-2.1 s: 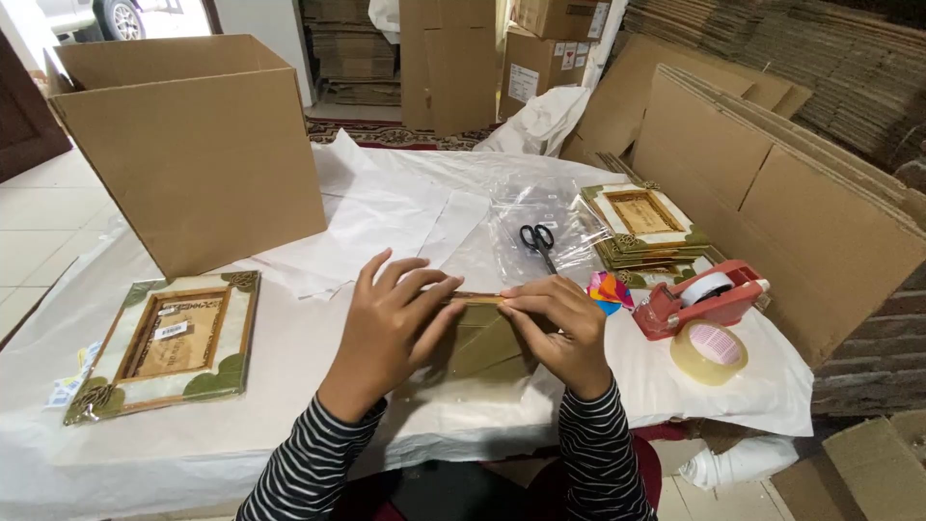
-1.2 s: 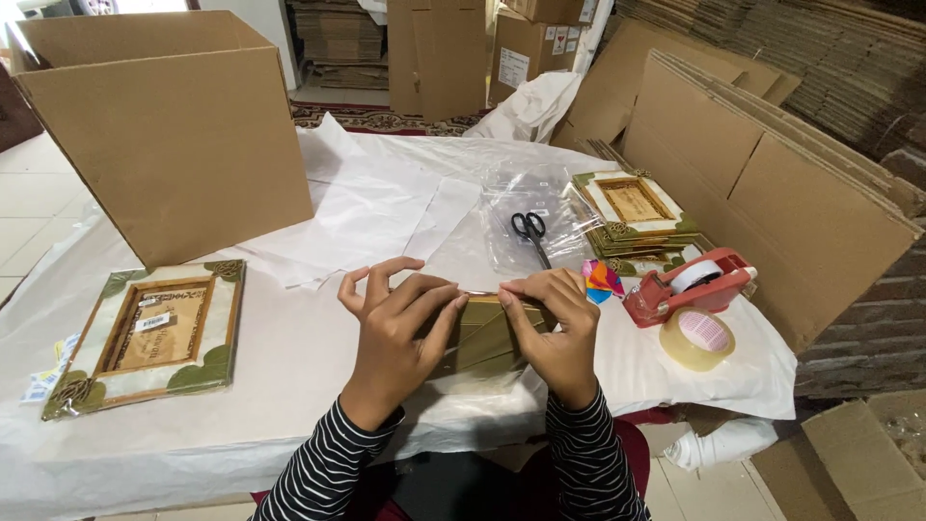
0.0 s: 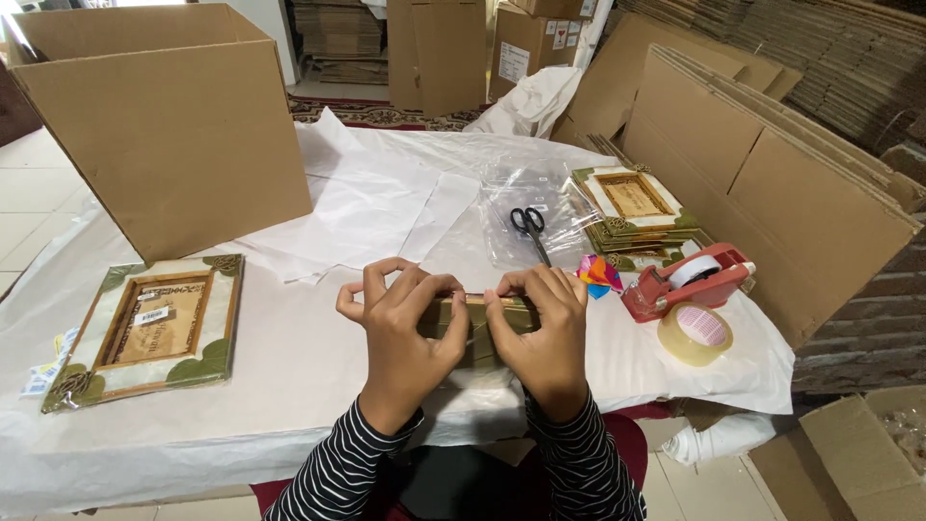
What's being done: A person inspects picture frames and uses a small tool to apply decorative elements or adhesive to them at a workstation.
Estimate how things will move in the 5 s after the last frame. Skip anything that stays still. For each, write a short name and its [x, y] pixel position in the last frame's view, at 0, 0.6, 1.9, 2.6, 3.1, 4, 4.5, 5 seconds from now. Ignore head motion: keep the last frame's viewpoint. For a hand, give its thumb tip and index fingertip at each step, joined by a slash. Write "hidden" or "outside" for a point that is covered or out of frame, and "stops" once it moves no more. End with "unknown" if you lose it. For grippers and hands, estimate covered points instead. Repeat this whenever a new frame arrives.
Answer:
left hand: [461, 295]/[461, 296] [451, 297]/[461, 299] [446, 317]/[454, 285] stops
right hand: [488, 292]/[496, 298] [490, 295]/[489, 293] [648, 305]/[653, 308] [654, 271]/[682, 275] [653, 271]/[675, 273] [650, 277]/[658, 285] stops

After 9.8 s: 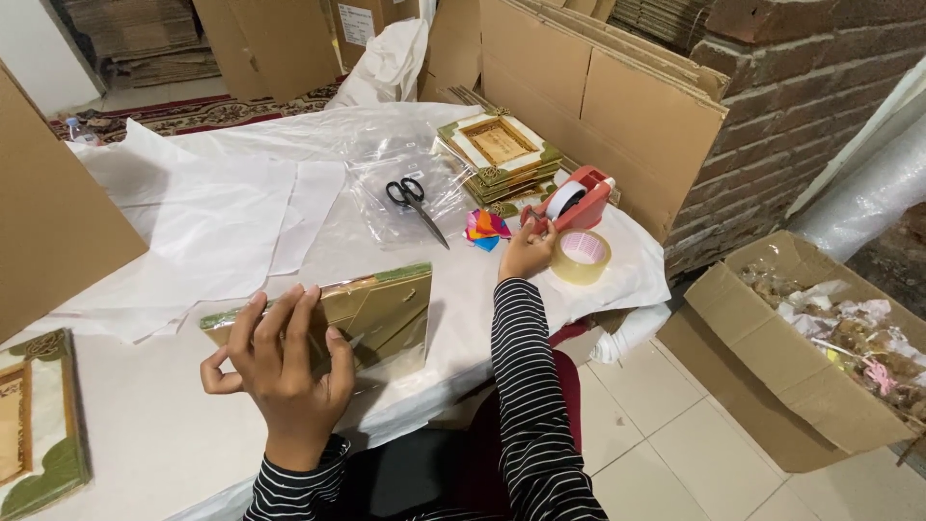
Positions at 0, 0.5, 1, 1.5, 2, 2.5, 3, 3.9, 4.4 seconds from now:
small strip of clear tape: hidden hidden hidden hidden hidden hidden [499, 254] [477, 306] [474, 372]
right hand: [532, 220]/[548, 219] [534, 223]/[549, 220] [536, 222]/[549, 219] [536, 224]/[549, 220] [535, 225]/[549, 219] [533, 230]/[547, 222] [497, 251]/[511, 243] [461, 317]/[465, 309] [455, 366]/[458, 369]

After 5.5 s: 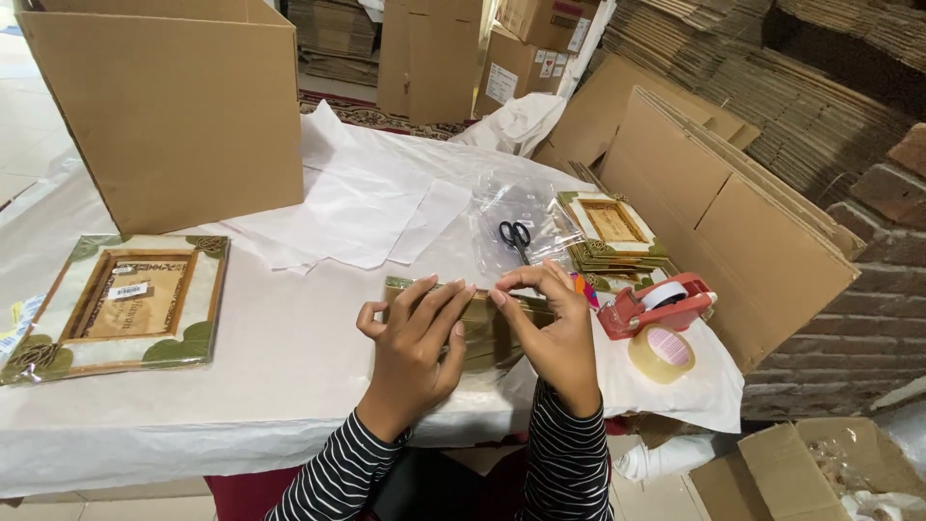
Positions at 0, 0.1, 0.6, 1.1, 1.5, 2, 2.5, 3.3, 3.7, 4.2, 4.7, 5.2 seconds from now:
green and white picture frame in clear wrap: [475, 326] [474, 327] [474, 327] [473, 327] [473, 327] [473, 328] [473, 327] [473, 327] [473, 328] [470, 330] [469, 329] [426, 337]
left hand: [458, 325]/[473, 289] [461, 326]/[472, 289] [472, 331]/[471, 289] [447, 304]/[465, 293] [449, 305]/[463, 297] [450, 306]/[470, 301] [452, 305]/[469, 300] [450, 303]/[460, 298] [452, 308]/[458, 305] [452, 308]/[456, 306] [465, 313]/[461, 305] [326, 349]/[358, 316]
right hand: [492, 294]/[501, 287] [489, 295]/[498, 288] [482, 292]/[488, 285] [484, 289]/[488, 285] [482, 290]/[484, 284] [482, 292]/[482, 282] [509, 273]/[496, 257] [469, 307]/[469, 289] [470, 325]/[469, 293] [477, 325]/[468, 291] [467, 328]/[472, 295] [442, 405]/[440, 402]

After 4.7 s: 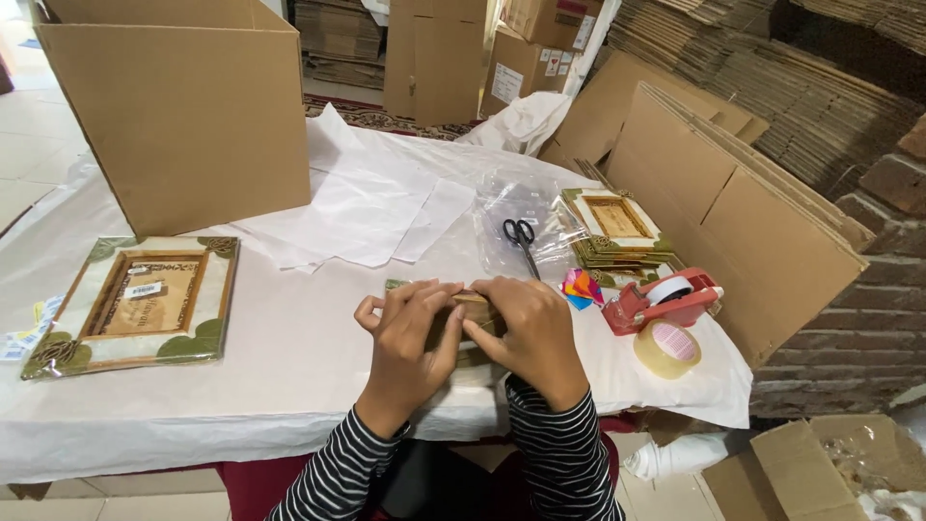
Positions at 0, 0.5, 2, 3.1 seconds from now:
green and white picture frame in clear wrap: [472, 326] [430, 335] [136, 295] [136, 295]
left hand: [463, 308]/[459, 299] [329, 344]/[361, 313] outside [413, 281]/[398, 259]
right hand: [467, 323]/[471, 290] [442, 398]/[441, 396] [415, 381]/[428, 369] [608, 236]/[616, 241]

